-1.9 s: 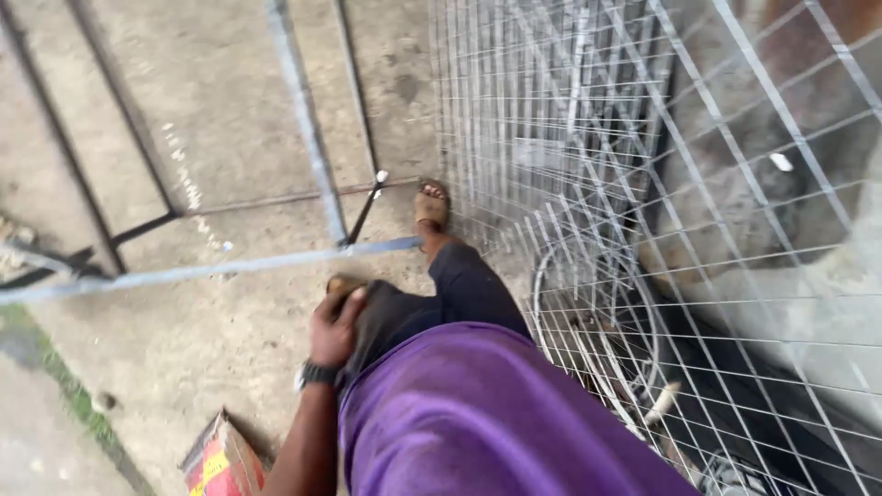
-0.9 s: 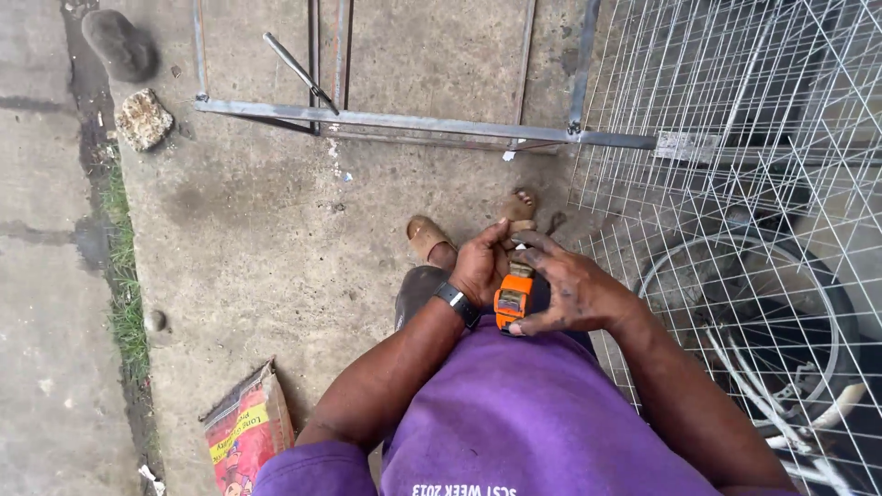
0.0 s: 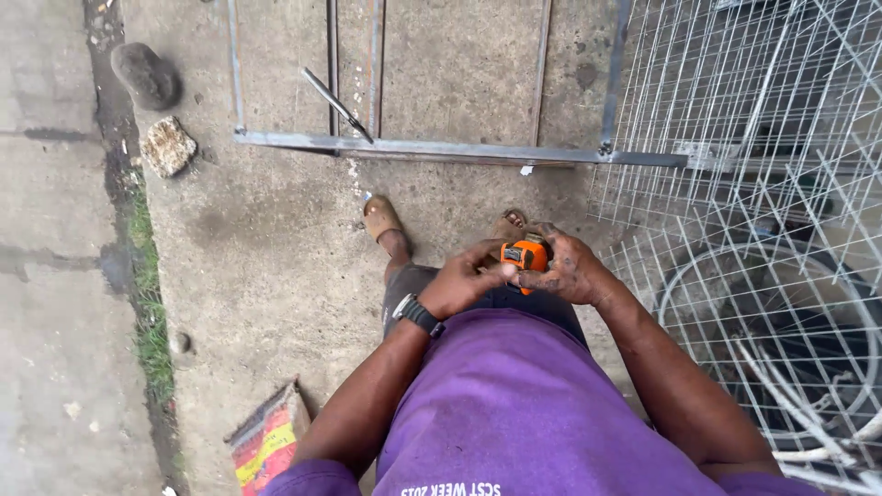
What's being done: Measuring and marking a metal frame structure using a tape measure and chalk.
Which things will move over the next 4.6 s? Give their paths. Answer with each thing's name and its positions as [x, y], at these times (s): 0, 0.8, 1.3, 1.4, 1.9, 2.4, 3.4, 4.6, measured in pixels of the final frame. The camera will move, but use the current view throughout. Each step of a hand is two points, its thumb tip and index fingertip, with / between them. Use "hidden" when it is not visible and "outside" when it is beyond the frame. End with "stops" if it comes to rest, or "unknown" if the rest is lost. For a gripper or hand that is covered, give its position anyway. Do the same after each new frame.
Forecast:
orange tape measure with yellow blade: [524, 258] [404, 245] [420, 255] [422, 255] [498, 296] [528, 304] [667, 147] [643, 150]
left hand: [509, 264]/[509, 236] [412, 225]/[413, 242] [417, 238]/[418, 237] [403, 233]/[401, 232] [209, 173]/[231, 179] [311, 222]/[319, 228] [412, 317]/[414, 323] [400, 323]/[400, 325]
right hand: [507, 277]/[521, 222] [370, 270]/[388, 203] [390, 272]/[410, 237] [391, 272]/[410, 237] [488, 305]/[498, 275] [510, 305]/[532, 284] [656, 165]/[649, 138] [629, 172]/[630, 150]

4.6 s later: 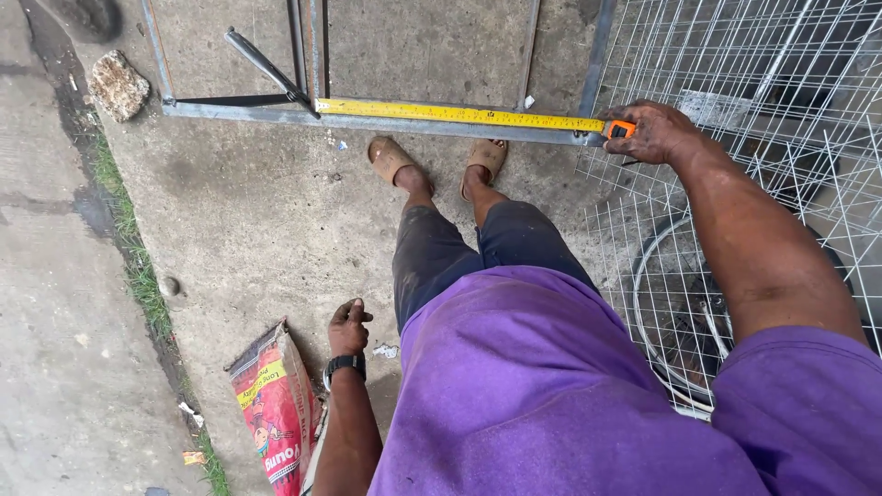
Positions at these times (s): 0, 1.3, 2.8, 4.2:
left hand: [358, 300]/[360, 300] [362, 283]/[362, 284] [373, 280]/[373, 281] [370, 275]/[371, 277]

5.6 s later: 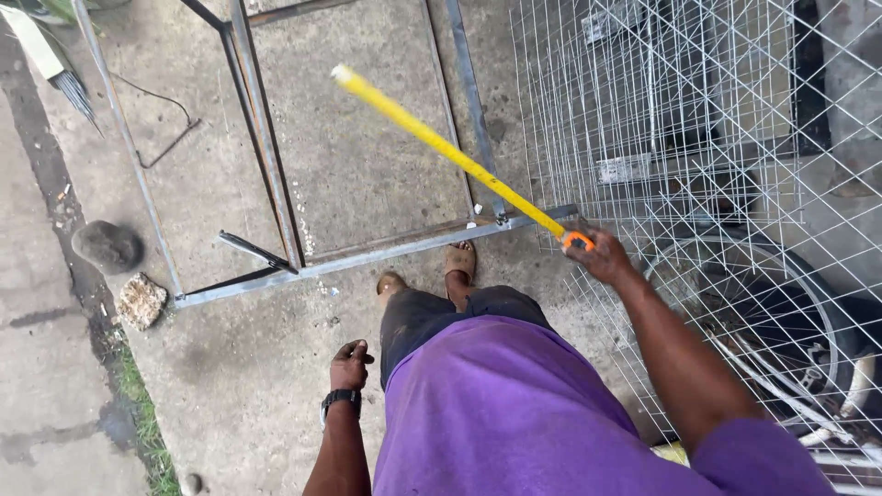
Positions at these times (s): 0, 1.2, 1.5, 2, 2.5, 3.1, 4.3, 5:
orange tape measure with yellow blade: [577, 242] [534, 383] [519, 401] [328, 423] [164, 343] [50, 210] outside outside
left hand: [366, 340]/[367, 341] [317, 451]/[320, 426] outside/[292, 477] outside [47, 477]/[68, 462] outside/[6, 352] outside outside
right hand: [562, 255]/[564, 233] [540, 364]/[543, 353] [520, 382]/[526, 370] [322, 410]/[333, 390] [162, 328]/[166, 313] [41, 189]/[59, 175] outside outside

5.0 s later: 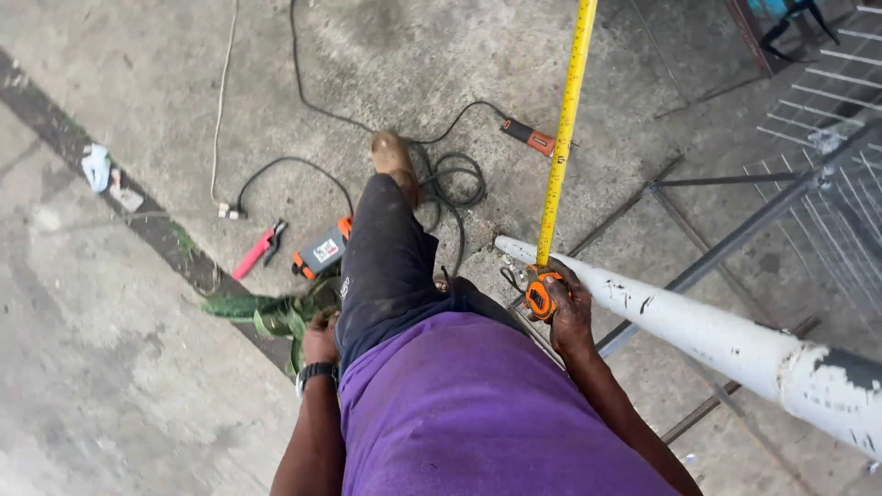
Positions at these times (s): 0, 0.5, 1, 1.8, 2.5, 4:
orange tape measure with yellow blade: [542, 295] [534, 139] [534, 87] [554, 28] outside outside
left hand: [339, 314]/[337, 312] [264, 67]/[267, 81] outside outside outside outside
right hand: [548, 279]/[546, 261] [555, 123]/[555, 126] [568, 78]/[565, 91] unknown

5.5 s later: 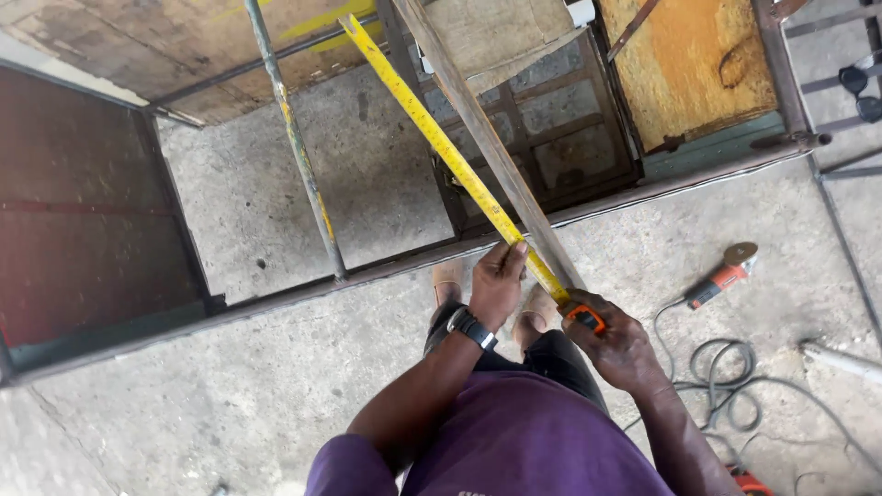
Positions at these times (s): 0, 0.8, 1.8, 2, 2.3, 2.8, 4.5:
orange tape measure with yellow blade: [584, 317] [556, 372] [572, 361] [606, 386] [637, 412] [659, 433] hidden
long rusty steel angle bar: [485, 138] [485, 138] [485, 138] [485, 138] [485, 138] [524, 207] [499, 167]
left hand: [518, 245]/[523, 264] [380, 20]/[388, 28] [389, 17]/[395, 34] [382, 58]/[382, 72] [400, 194]/[404, 198] [502, 173]/[470, 175] [493, 190]/[487, 192]
right hand: [560, 323]/[565, 300] [567, 402]/[552, 389] [569, 394]/[579, 371] [582, 389]/[608, 355] [610, 412]/[626, 382] [629, 434]/[648, 403] unknown

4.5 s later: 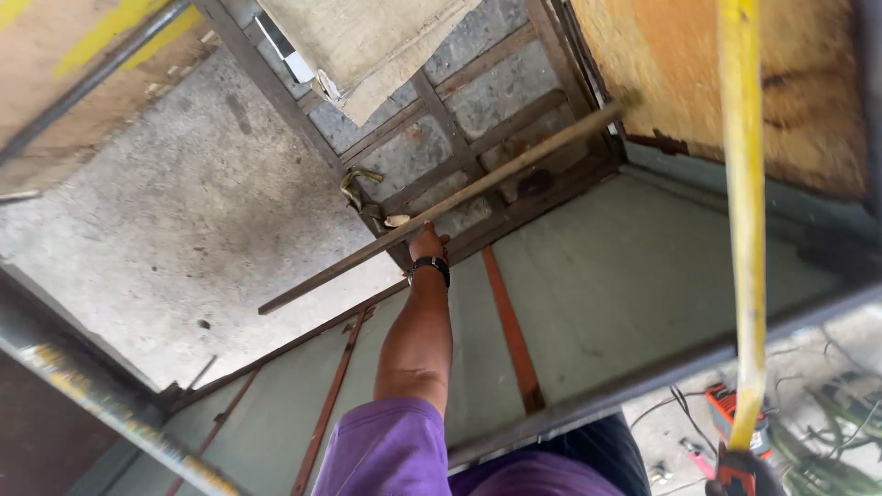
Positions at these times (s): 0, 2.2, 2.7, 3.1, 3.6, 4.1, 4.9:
orange tape measure with yellow blade: hidden hidden [719, 495] outside outside outside outside
long rusty steel angle bar: [441, 208] [658, 428] [407, 231] [339, 204] stops
left hand: [440, 235]/[434, 231] outside/[671, 426] [426, 257]/[401, 248] [425, 374]/[419, 347] outside outside/[39, 487] outside

